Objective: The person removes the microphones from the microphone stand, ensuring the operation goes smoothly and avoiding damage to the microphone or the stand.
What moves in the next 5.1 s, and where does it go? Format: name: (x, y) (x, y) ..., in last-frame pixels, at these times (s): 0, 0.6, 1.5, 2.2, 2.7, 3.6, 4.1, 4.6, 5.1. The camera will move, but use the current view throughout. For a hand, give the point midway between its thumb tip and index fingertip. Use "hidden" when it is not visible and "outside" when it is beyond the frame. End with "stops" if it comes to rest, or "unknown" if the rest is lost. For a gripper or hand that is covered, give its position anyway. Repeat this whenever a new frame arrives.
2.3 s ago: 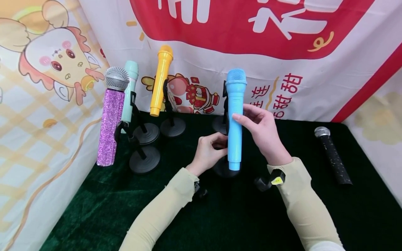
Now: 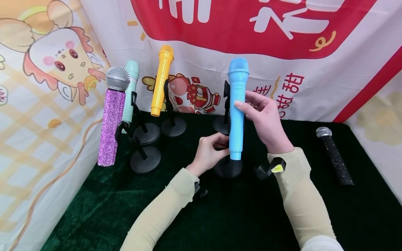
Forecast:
blue toy microphone: (237, 108) (238, 105) (238, 99) (239, 95) (239, 93) (240, 88) (241, 85) (242, 81) (245, 76)
right hand: (234, 97) (235, 93) (235, 87) (236, 83) (236, 81) (237, 76) (238, 73) (239, 70) (243, 65)

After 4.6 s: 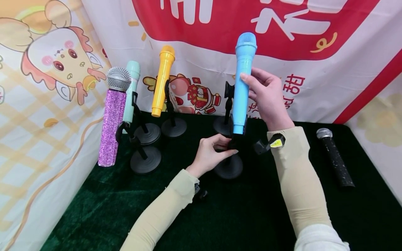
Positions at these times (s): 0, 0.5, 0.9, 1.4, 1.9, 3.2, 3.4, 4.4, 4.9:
blue toy microphone: (242, 82) (245, 77) (259, 67) (272, 68) (273, 83) (292, 122) (295, 126) (310, 143) (315, 150)
right hand: (240, 71) (244, 66) (260, 55) (273, 58) (274, 73) (292, 111) (296, 116) (309, 133) (312, 140)

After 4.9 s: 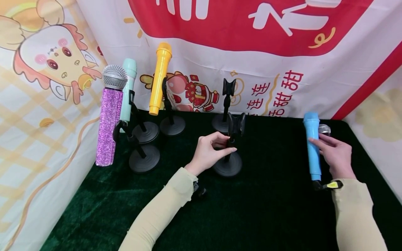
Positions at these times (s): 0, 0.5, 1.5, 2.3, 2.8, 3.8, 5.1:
blue toy microphone: (313, 146) (314, 150) (313, 155) stops
right hand: (310, 137) (310, 139) (309, 142) (308, 124) (288, 119) (243, 127) (229, 129)

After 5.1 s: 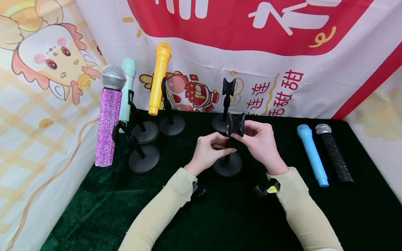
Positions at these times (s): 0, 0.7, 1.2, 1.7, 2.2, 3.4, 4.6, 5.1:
left hand: (229, 144) (229, 144) (228, 144) (228, 144) (228, 145) (207, 134) (164, 99) (165, 103)
right hand: (229, 129) (229, 129) (229, 131) (228, 132) (228, 133) (227, 137) (226, 145) (226, 144)

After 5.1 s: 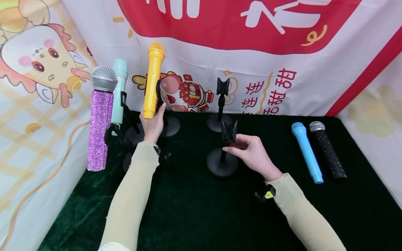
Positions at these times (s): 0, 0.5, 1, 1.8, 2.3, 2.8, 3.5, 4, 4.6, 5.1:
black microphone stand: (225, 147) (224, 143) (214, 126) (192, 109) stops
yellow toy microphone: (153, 79) (155, 84) (160, 98) (166, 114) (173, 117) (189, 118) (222, 123) (226, 123) stops
black microphone stand: (163, 109) (167, 116) (171, 129) (175, 142) (182, 145) (196, 145) (221, 150) stops
left hand: (159, 103) (163, 112) (168, 121) (175, 136) (181, 139) (193, 140) (217, 143) (221, 144) stops
right hand: (222, 145) (219, 139) (208, 121) (190, 103) (186, 105) (196, 105) (222, 111) (230, 114) (233, 110) (225, 113)

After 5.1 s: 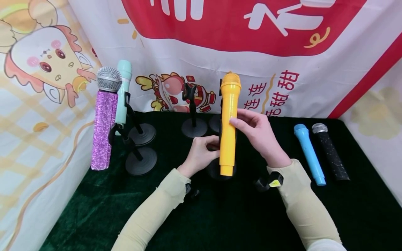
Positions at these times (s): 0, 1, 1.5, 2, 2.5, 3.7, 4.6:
yellow toy microphone: (229, 124) (228, 122) (228, 122) (228, 121) (229, 117) (230, 107) (230, 104)
right hand: (227, 114) (225, 111) (225, 109) (226, 106) (226, 103) (227, 93) (228, 90)

